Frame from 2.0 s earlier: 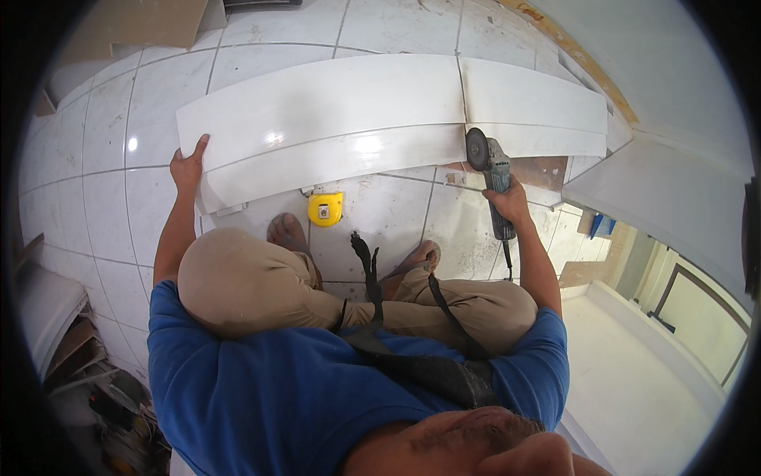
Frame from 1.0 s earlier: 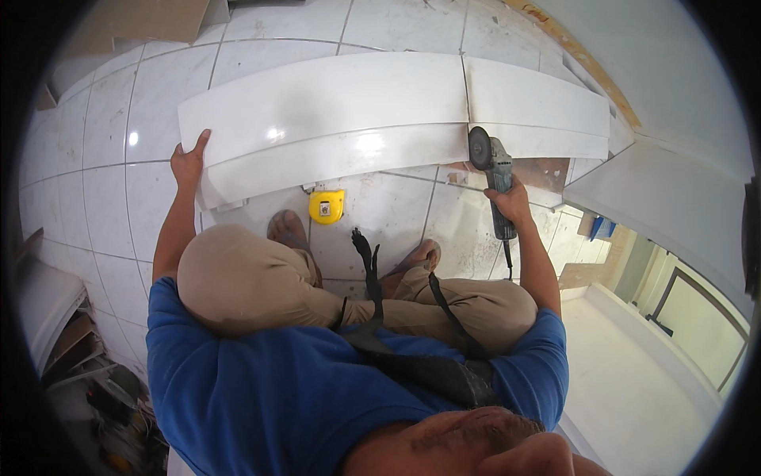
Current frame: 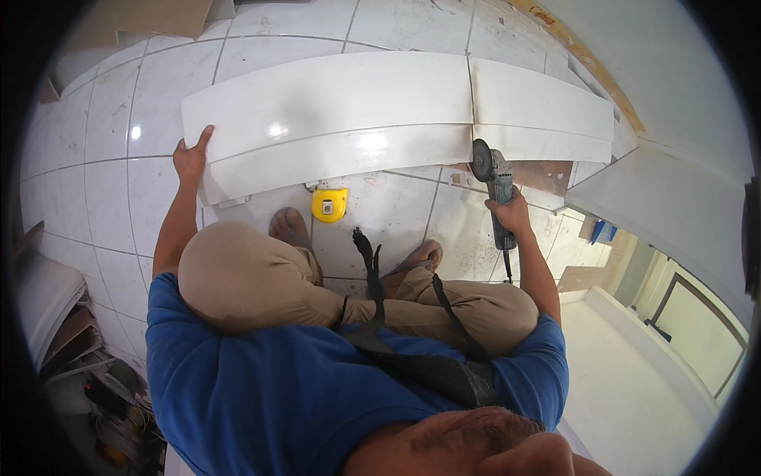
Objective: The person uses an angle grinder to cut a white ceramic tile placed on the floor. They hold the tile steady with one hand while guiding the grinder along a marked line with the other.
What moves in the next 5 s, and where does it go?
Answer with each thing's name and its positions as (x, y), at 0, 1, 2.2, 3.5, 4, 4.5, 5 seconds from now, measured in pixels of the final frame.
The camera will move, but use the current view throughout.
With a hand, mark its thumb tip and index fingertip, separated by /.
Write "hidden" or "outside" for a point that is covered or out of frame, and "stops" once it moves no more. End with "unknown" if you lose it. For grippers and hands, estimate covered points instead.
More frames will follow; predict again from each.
gray and teal angle grinder: (499, 188) (501, 170) (500, 167) (500, 174) (499, 168) (499, 160) (499, 167)
right hand: (489, 202)/(504, 189) (489, 184)/(503, 171) (489, 180)/(501, 169) (489, 188)/(504, 174) (488, 182)/(501, 170) (488, 173)/(502, 162) (487, 181)/(501, 168)

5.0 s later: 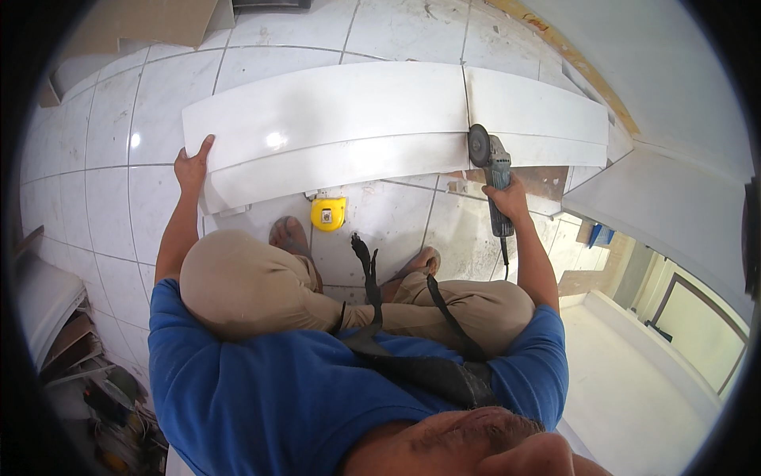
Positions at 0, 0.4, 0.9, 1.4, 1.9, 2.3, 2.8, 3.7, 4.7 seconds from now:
gray and teal angle grinder: (497, 175) (495, 185) (496, 176) (497, 162) (497, 171) (496, 163) (495, 157) stops
right hand: (485, 188)/(498, 176) (485, 199)/(500, 185) (485, 189)/(498, 176) (485, 176)/(500, 165) (484, 184)/(497, 173) (484, 177)/(500, 166) (483, 171)/(500, 160) stops

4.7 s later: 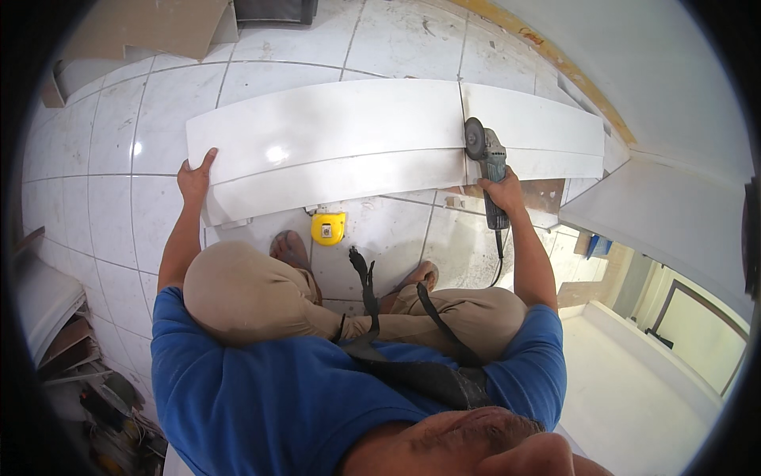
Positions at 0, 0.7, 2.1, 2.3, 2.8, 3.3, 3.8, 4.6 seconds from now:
gray and teal angle grinder: (492, 168) (493, 179) (488, 156) (487, 150) (489, 165) (490, 152) (490, 158) (491, 163)
right hand: (481, 181)/(497, 170) (482, 192)/(497, 181) (477, 170)/(494, 159) (477, 164)/(494, 153) (479, 180)/(496, 167) (479, 166)/(496, 154) (480, 173)/(497, 161) (483, 178)/(499, 167)

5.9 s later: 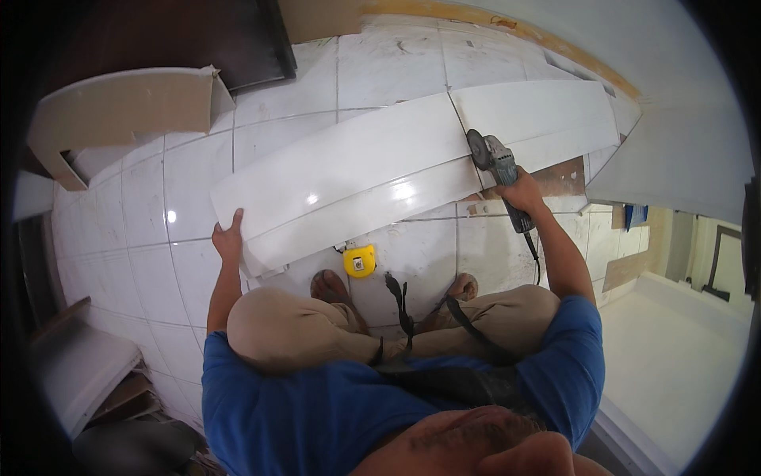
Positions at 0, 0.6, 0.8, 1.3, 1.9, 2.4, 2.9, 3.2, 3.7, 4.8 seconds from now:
gray and teal angle grinder: (503, 173) (505, 170) (505, 171) (505, 167) (502, 162) (504, 167) (502, 162) (503, 164) (501, 157) (498, 148)
right hand: (497, 189)/(513, 174) (497, 187)/(513, 170) (498, 188)/(514, 171) (497, 183)/(512, 168) (496, 179)/(511, 164) (497, 185)/(512, 169) (496, 180)/(510, 166) (495, 180)/(510, 166) (494, 172)/(507, 158) (490, 166)/(503, 152)

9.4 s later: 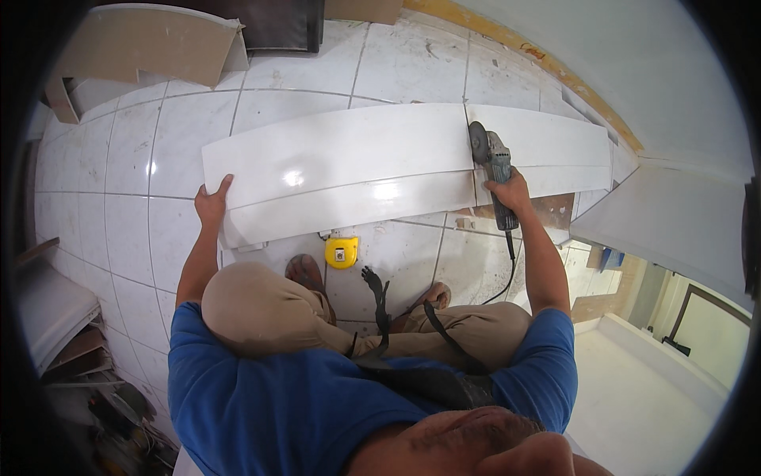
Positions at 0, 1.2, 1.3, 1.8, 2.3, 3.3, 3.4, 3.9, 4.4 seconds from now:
gray and teal angle grinder: (497, 169) (498, 154) (497, 153) (497, 148) (498, 154) (497, 148) stops
right hand: (487, 184)/(503, 173) (486, 169)/(503, 158) (486, 168)/(503, 157) (485, 164)/(502, 154) (486, 169)/(503, 159) (485, 163)/(502, 152) (485, 163)/(502, 152) (485, 159)/(501, 148) (484, 157)/(500, 147)

